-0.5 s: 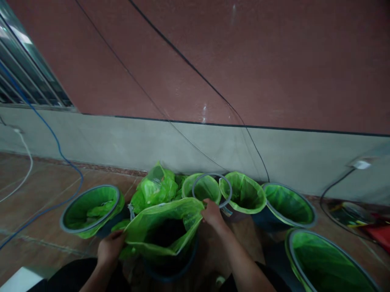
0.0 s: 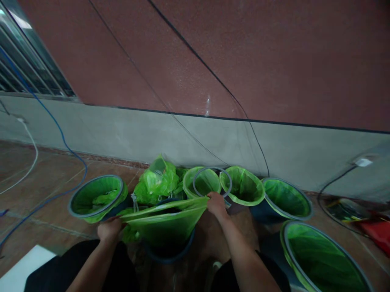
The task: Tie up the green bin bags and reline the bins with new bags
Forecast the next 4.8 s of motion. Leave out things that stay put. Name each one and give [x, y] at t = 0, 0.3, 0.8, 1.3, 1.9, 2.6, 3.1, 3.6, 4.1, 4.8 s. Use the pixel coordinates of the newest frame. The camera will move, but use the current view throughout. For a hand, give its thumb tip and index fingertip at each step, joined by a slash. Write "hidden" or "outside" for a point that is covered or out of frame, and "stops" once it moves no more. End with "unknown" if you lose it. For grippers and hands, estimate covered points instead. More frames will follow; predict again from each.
green drawstring bin bag: [166, 225] [165, 226] [168, 223] [172, 220] [170, 222] [173, 221] [171, 224] [175, 223] [170, 222] [169, 234]
right hand: [211, 202]/[206, 200] [210, 201]/[206, 201] [207, 200]/[203, 199] [206, 199]/[202, 199] [204, 200]/[199, 199] [200, 200]/[195, 198] [185, 212]/[185, 199] [160, 226]/[156, 206] [163, 225]/[159, 228] [159, 223]/[155, 230]

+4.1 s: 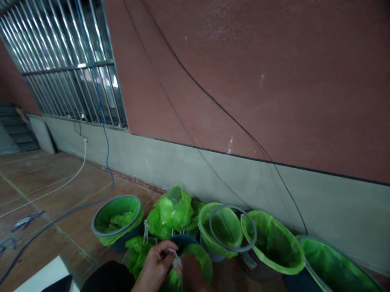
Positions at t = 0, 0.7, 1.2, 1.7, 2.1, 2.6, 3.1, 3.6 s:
green drawstring bin bag: [186, 266] [186, 282] [182, 285] [182, 283] [181, 276] [178, 276] [180, 280] [182, 284]
left hand: [177, 254]/[177, 254] [183, 251]/[184, 249] [172, 236]/[173, 235] [195, 233]/[193, 227] [170, 217]/[166, 216] [175, 219]/[175, 218] [172, 231]/[175, 220] [190, 259]/[188, 264]
right hand: [175, 269]/[170, 271] [173, 263]/[168, 272] [176, 272]/[177, 249] [169, 263]/[179, 243] [188, 245]/[183, 250] [181, 245]/[179, 239] [182, 248]/[178, 256] [189, 246]/[186, 252]

